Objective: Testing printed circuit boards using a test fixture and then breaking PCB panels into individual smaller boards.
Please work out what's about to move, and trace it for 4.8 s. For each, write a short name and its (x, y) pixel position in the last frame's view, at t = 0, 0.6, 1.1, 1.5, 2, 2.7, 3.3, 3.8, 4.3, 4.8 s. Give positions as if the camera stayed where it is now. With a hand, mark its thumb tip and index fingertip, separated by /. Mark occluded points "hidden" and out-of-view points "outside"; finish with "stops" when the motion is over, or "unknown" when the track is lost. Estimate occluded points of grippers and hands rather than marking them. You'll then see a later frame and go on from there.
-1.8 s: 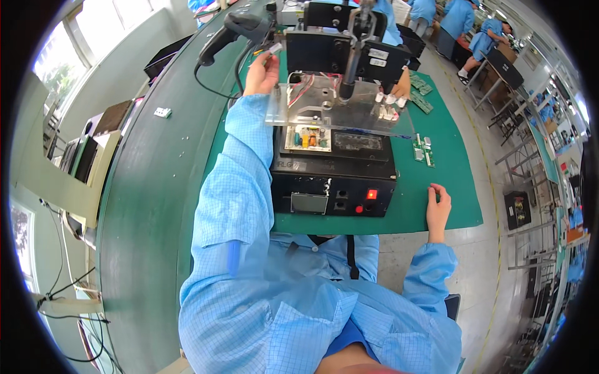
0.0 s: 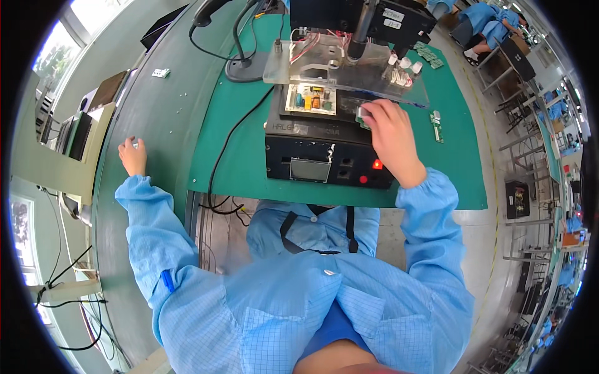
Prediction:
small green circuit board: (362, 116) (351, 102) (369, 106) stops
red-handled test fixture clamp lever: hidden hidden outside (385, 23) stops
left hand: (139, 140)/(132, 139) (256, 38)/(266, 24) outside (350, 80)/(392, 70) (357, 84)/(386, 85) (357, 87)/(383, 85) (357, 89)/(387, 85) (355, 88)/(385, 84) (358, 89)/(389, 86) (356, 91)/(389, 87)
right hand: (369, 119)/(366, 108) (353, 127)/(351, 106) (373, 176)/(369, 164) (410, 125)/(410, 103) (400, 99)/(425, 54) (381, 114)/(403, 65) (384, 116)/(398, 66) (380, 126)/(394, 73) (384, 123)/(402, 70) (383, 126)/(396, 72)

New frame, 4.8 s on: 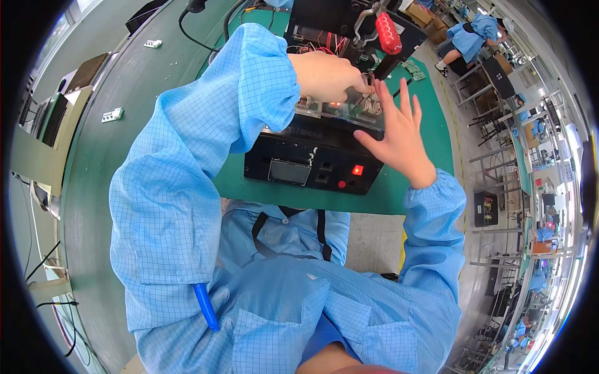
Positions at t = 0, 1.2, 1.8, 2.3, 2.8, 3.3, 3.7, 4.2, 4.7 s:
left hand: (339, 96)/(372, 94) (344, 90)/(375, 92) (343, 104)/(372, 93) (342, 101)/(370, 93) (333, 99)/(368, 92) (336, 94)/(372, 93) (379, 123)/(383, 92) (389, 126)/(382, 129) (393, 124)/(390, 127)
right hand: (362, 132)/(381, 80) (374, 130)/(394, 82) (362, 132)/(383, 83) (361, 131)/(381, 83) (361, 129)/(390, 79) (363, 128)/(393, 77) (398, 107)/(408, 59) (375, 100)/(377, 67) (371, 102)/(370, 69)

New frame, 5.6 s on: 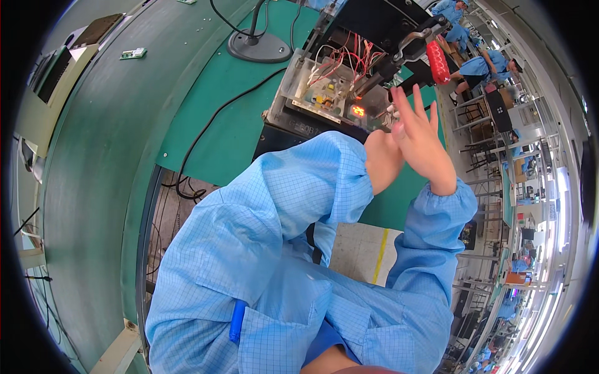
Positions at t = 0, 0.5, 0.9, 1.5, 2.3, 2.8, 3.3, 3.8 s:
small green circuit board: (366, 115) (366, 115) (366, 115) (366, 115) (336, 160) (285, 13) outside outside
small green circuit board: hidden hidden hidden (420, 154) (420, 154) (413, 147) (421, 143) (356, 120)
red-handled test fixture clamp lever: (437, 62) (437, 62) (437, 62) (472, 33) hidden hidden hidden hidden
left hand: (404, 143)/(397, 144) (408, 142)/(398, 148) (406, 139)/(401, 137) (376, 177)/(372, 173) (323, 150)/(330, 148) (279, 8)/(284, 10) outside/(289, 2) outside

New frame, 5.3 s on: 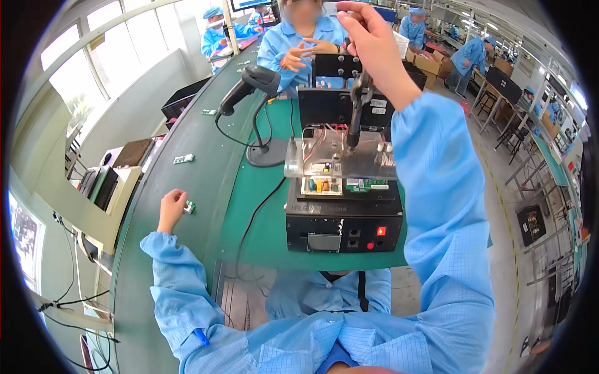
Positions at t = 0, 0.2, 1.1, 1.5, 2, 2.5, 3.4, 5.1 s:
small green circuit board: (188, 206) (207, 176) stops
red-handled test fixture clamp lever: (352, 19) (346, 108) (364, 119) stops
left hand: (184, 192)/(185, 196) (224, 179)/(226, 183) (363, 180)/(376, 162) (359, 185)/(376, 163) (356, 186)/(375, 163) (353, 187)/(376, 160) (353, 188)/(376, 161) (354, 195)/(383, 155)
right hand: (339, 16)/(334, 12) (340, 107)/(344, 118) (376, 185)/(386, 145) (374, 191)/(387, 145) (374, 199)/(384, 153) (373, 200)/(381, 152) (376, 198)/(383, 150) (374, 196)/(388, 149)

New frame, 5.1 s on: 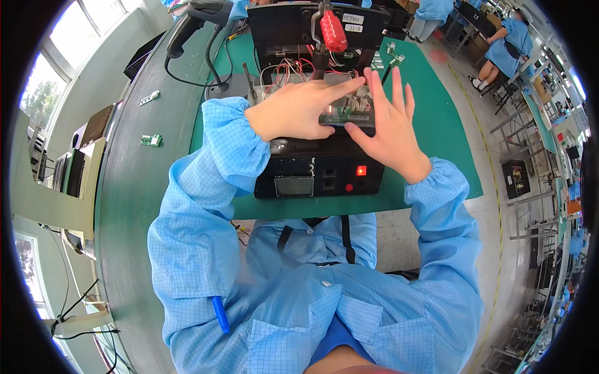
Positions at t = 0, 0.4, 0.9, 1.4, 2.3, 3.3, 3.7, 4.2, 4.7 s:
left hand: (327, 129)/(361, 81) (331, 124)/(373, 81) (323, 127)/(364, 82) (328, 127)/(368, 84) (345, 131)/(367, 78) (338, 129)/(360, 77) (333, 129)/(353, 78) (333, 125)/(358, 74) (328, 186)/(349, 178)
right hand: (351, 130)/(367, 75) (354, 128)/(369, 73) (356, 129)/(370, 74) (359, 135)/(367, 80) (354, 133)/(366, 80) (354, 133)/(364, 81) (353, 133)/(365, 81) (354, 132)/(364, 81) (328, 82)/(321, 47)

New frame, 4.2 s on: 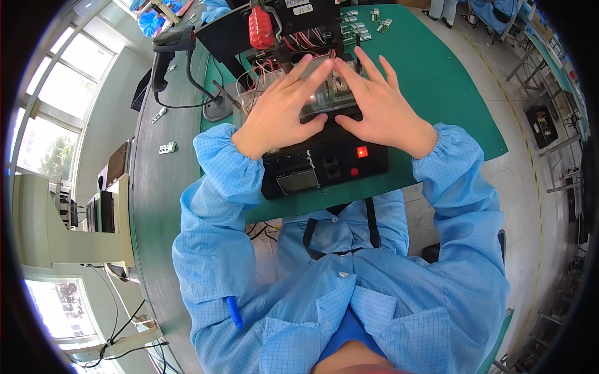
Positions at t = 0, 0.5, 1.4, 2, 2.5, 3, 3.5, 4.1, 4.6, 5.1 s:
small green circuit board: (330, 96) (336, 106) (347, 125) (203, 96) (208, 43) (163, 170) (167, 185) hidden hidden hidden
left hand: (319, 114)/(324, 56) (329, 177)/(348, 165) (326, 134)/(332, 120) (203, 93)/(208, 90) (206, 45)/(209, 43) (162, 167)/(165, 167) (164, 188)/(167, 189) (229, 258)/(237, 250) (472, 184)/(478, 179) (490, 125)/(487, 119)
right hand: (345, 115)/(336, 60) (282, 79)/(259, 49) (414, 31)/(410, 29) (445, 128)/(444, 124) (438, 131)/(438, 128) (438, 130)/(439, 126) (444, 123)/(445, 120) (444, 131)/(445, 129) (504, 172)/(500, 167) (453, 133)/(450, 133)

